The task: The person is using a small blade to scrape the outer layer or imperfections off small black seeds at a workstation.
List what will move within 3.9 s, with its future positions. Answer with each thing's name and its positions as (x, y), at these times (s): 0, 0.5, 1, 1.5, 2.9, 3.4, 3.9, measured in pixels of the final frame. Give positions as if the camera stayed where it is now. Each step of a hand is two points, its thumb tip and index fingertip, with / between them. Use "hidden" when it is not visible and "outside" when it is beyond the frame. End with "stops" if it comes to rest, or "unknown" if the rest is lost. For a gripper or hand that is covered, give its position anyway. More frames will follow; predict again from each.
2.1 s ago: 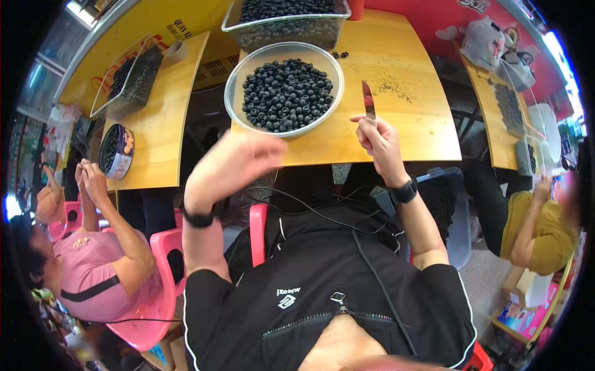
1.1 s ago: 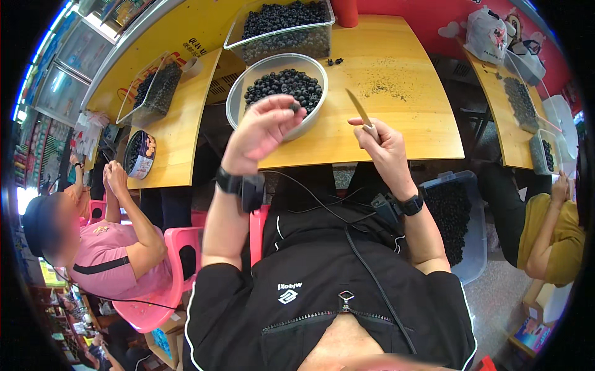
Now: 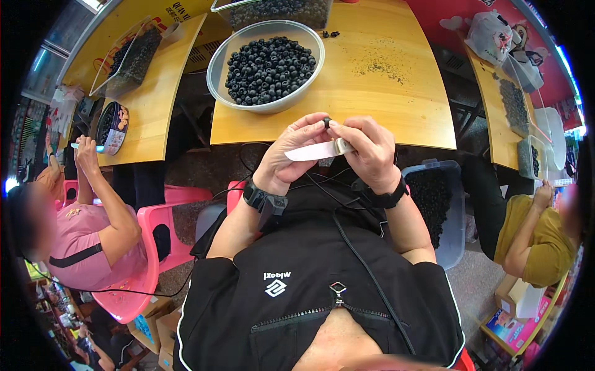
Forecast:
small paring knife: (327, 149) (313, 137) (314, 134) (365, 98) (343, 94) (348, 92) (337, 126)
small black seed: (327, 122) (310, 123) (308, 124) (303, 120) hidden hidden hidden
small black seed: hidden hidden hidden hidden hidden (289, 55) (329, 117)
left hand: (316, 122)/(325, 115) (295, 121)/(307, 114) (293, 124)/(302, 117) (295, 121)/(307, 104) (271, 57)/(265, 60) (283, 55)/(286, 55) (319, 117)/(334, 118)
right hand: (339, 136)/(335, 126) (323, 147)/(323, 112) (324, 143)/(319, 116) (367, 108)/(367, 87) (355, 107)/(346, 97) (357, 107)/(351, 96) (338, 129)/(336, 112)

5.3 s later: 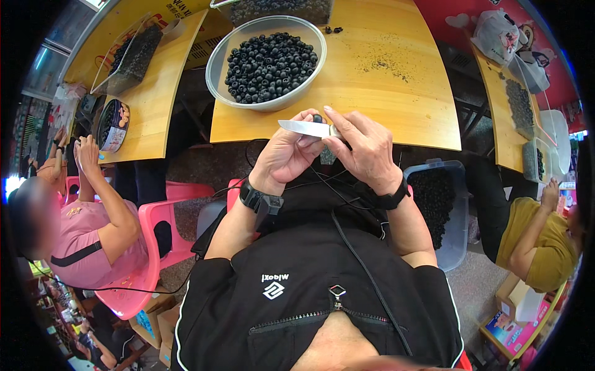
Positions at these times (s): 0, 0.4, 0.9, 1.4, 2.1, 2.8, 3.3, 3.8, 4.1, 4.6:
small paring knife: (322, 130) (322, 126) (354, 97) (323, 142) (318, 137) (315, 133) (320, 137) (321, 148) (324, 132) (323, 142)
small black seed: (318, 119) (314, 117) (313, 125) (325, 125) (314, 126) (305, 124) (316, 125) (323, 127) (322, 123) (321, 131)
left hand: (304, 114)/(316, 114) (302, 115)/(313, 113) (303, 121)/(310, 119) (311, 123)/(319, 124) (303, 122)/(310, 120) (296, 128)/(299, 121) (307, 124)/(318, 116) (311, 128)/(323, 120) (312, 130)/(318, 116) (304, 125)/(317, 123)
right hand: (327, 138)/(329, 107) (328, 135)/(330, 106) (358, 107)/(360, 91) (338, 137)/(331, 119) (327, 145)/(326, 117) (329, 136)/(329, 113) (334, 135)/(330, 116) (333, 138)/(331, 129) (331, 137)/(329, 119) (337, 139)/(327, 122)

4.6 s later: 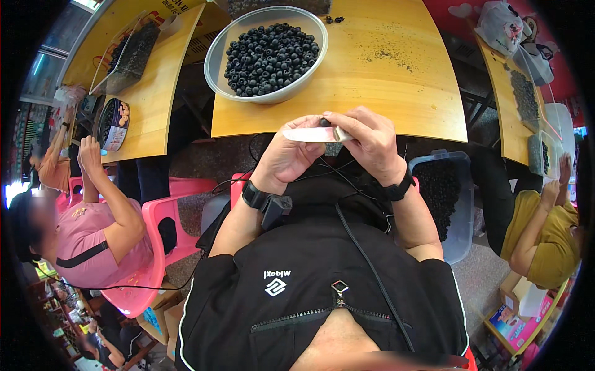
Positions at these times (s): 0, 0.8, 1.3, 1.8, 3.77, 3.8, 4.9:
small paring knife: (326, 134) (326, 149) (324, 126) (321, 126) (366, 89) (365, 89) (371, 87)
small black seed: (324, 122) (325, 121) (311, 114) (311, 117) hidden hidden hidden
left hand: (306, 117)/(320, 115) (314, 121)/(322, 115) (298, 116)/(310, 108) (301, 118)/(311, 111) outside outside (300, 84)/(312, 78)
right hand: (341, 131)/(330, 114) (339, 137)/(333, 123) (332, 135)/(332, 111) (329, 135)/(328, 109) (355, 92)/(356, 95) (358, 92)/(359, 96) (359, 96)/(357, 98)

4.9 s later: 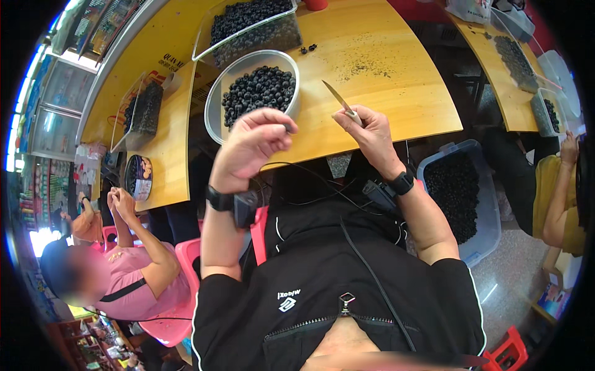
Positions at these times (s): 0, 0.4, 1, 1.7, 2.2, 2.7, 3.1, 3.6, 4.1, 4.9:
small paring knife: (347, 107) (323, 129) (324, 145) (301, 155) (302, 152) (324, 116) (312, 170) (313, 167) (340, 121) (336, 114)
small black seed: (287, 128) (311, 135) (317, 138) (296, 143) (297, 144) (295, 149) (309, 149) (310, 147) hidden hidden
left hand: (276, 125)/(286, 117) (310, 139)/(314, 127) (306, 142)/(315, 133) (283, 146)/(292, 137) (282, 147)/(291, 137) (288, 152)/(288, 146) (300, 150)/(307, 138) (300, 149)/(306, 141) (231, 83)/(241, 83) (264, 99)/(273, 88)
right hand: (337, 119)/(337, 120) (322, 142)/(317, 136) (325, 145)/(321, 134) (312, 162)/(305, 138) (313, 159)/(304, 137) (335, 127)/(331, 110) (322, 159)/(315, 150) (322, 155)/(320, 151) (333, 127)/(342, 127) (334, 125)/(338, 120)

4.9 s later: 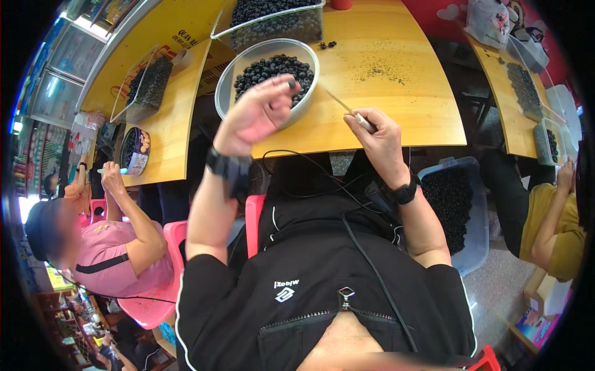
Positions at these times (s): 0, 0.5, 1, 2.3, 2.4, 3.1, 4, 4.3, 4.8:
small paring knife: (351, 111) (328, 156) (324, 148) (326, 124) (357, 100) (324, 159) (321, 150) (322, 148) (320, 163)
small black seed: (292, 83) (329, 133) (317, 132) (308, 136) (313, 141) (322, 137) stops
left hand: (282, 85)/(292, 76) (316, 133)/(325, 126) (304, 133)/(314, 124) (296, 137)/(300, 129) (305, 142)/(311, 133) (313, 138)/(321, 134) (308, 141)/(315, 137) stops
right hand: (348, 121)/(352, 117) (344, 145)/(333, 132) (330, 152)/(328, 129) (334, 131)/(337, 115) (358, 112)/(359, 100) (335, 149)/(330, 140) (334, 148)/(323, 135) (334, 149)/(324, 134) (333, 152)/(325, 142)

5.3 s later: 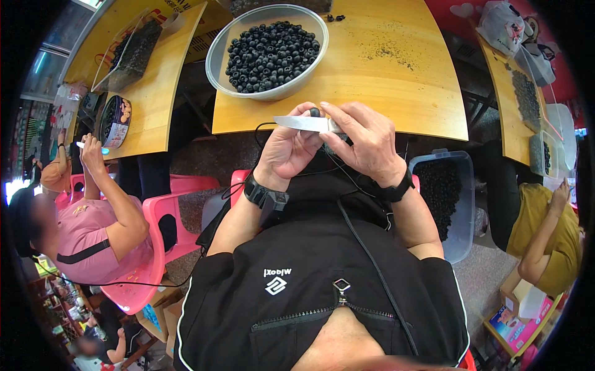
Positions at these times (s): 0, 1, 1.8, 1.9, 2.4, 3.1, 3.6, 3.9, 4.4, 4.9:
small paring knife: (319, 124) (361, 83) (320, 133) (347, 104) (368, 91) (366, 90) (367, 88) (365, 91) (344, 108) (335, 128)
small black seed: (314, 112) (307, 124) (309, 118) (292, 111) hidden hidden hidden hidden hidden hidden
small black seed: hidden hidden hidden hidden hidden hidden (270, 35) (305, 94) (332, 108) (330, 104)
left hand: (301, 113)/(308, 105) (297, 124)/(304, 116) (302, 115)/(313, 109) (285, 109)/(293, 102) outside (265, 55)/(267, 49) (267, 46)/(270, 39) (292, 85)/(311, 78) (320, 100)/(332, 96) (317, 103)/(327, 99)
right hand: (328, 132)/(327, 104) (361, 95)/(364, 82) (330, 128)/(333, 123) (347, 108)/(350, 104) (356, 98)/(359, 98) (359, 95)/(360, 97) (358, 94)/(360, 95) (354, 100)/(353, 97) (344, 115)/(343, 98) (346, 121)/(341, 110)

